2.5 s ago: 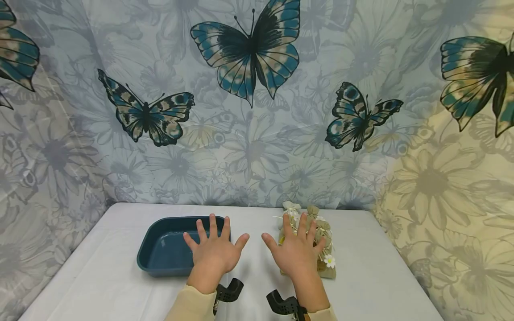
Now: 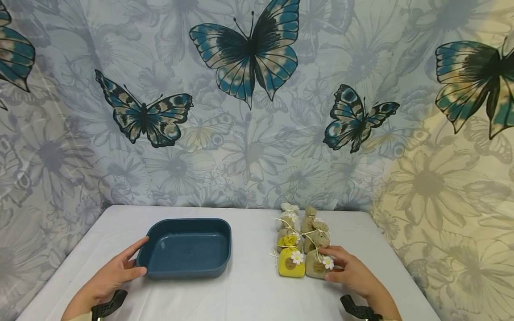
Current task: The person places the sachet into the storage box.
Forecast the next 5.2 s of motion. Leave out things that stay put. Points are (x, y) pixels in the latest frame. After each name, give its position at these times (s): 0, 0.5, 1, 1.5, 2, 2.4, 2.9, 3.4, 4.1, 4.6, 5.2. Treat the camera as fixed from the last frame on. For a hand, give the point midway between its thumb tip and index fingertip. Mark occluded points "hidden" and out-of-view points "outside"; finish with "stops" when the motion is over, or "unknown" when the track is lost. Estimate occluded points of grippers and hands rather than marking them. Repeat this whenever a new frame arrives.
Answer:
beige burlap sachet with white flower: (319, 261) (319, 261) (322, 260) (327, 258) (334, 240) (328, 227) (304, 211) (273, 204) (219, 210) (194, 220) (181, 230)
right hand: (328, 263) (327, 263) (329, 263) (336, 259) (343, 243) (338, 227) (314, 213) (283, 205) (226, 211) (200, 222) (186, 232)

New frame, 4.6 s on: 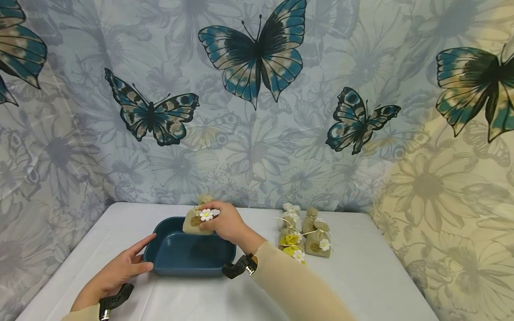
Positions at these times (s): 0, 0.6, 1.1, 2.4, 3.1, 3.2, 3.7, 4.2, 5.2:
beige burlap sachet with white flower: (198, 218) (185, 228) (176, 233) stops
right hand: (204, 219) (190, 230) (181, 234) (182, 236) (196, 226) (200, 223) (230, 213) (274, 216) (321, 245)

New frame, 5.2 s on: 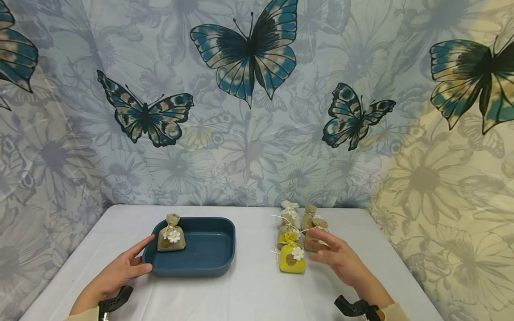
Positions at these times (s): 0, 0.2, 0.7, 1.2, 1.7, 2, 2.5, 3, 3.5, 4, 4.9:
yellow sachet with white flower: (292, 256) (292, 256) (292, 256) (292, 256) (292, 256) (291, 257) (292, 258) (294, 257) (295, 247) (291, 233) (268, 216)
right hand: (319, 242) (319, 246) (316, 253) (309, 255) (303, 258) (302, 260) (302, 259) (305, 256) (307, 248) (304, 234) (283, 217)

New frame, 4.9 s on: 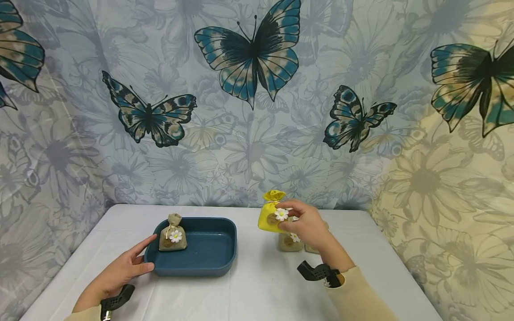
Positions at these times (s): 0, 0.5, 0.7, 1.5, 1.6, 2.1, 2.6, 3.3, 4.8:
yellow sachet with white flower: (272, 214) (250, 209) (239, 210) (204, 216) (200, 217) (196, 219) (199, 228) (198, 235) (197, 234)
right hand: (284, 217) (262, 213) (251, 212) (214, 218) (211, 219) (205, 221) (208, 232) (207, 238) (206, 230)

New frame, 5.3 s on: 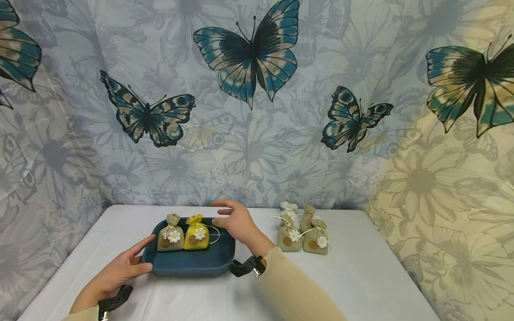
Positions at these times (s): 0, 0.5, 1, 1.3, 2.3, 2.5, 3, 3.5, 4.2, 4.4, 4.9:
right hand: (218, 213) (250, 210) (299, 216) (323, 222) (334, 237) (333, 238) (329, 240) (326, 242) (326, 243) (326, 242) (330, 242)

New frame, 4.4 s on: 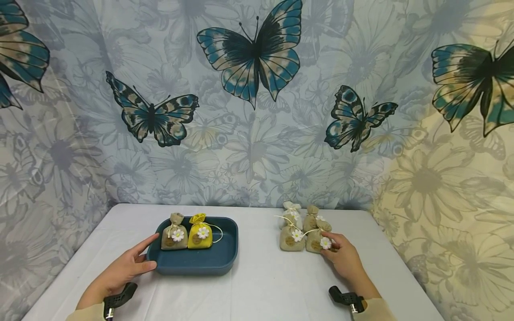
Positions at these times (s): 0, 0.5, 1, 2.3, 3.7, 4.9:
beige burlap sachet with white flower: (318, 239) (322, 239) (325, 236) (333, 214) (268, 199) (224, 220)
right hand: (330, 243) (334, 242) (338, 239) (346, 215) (279, 202) (232, 224)

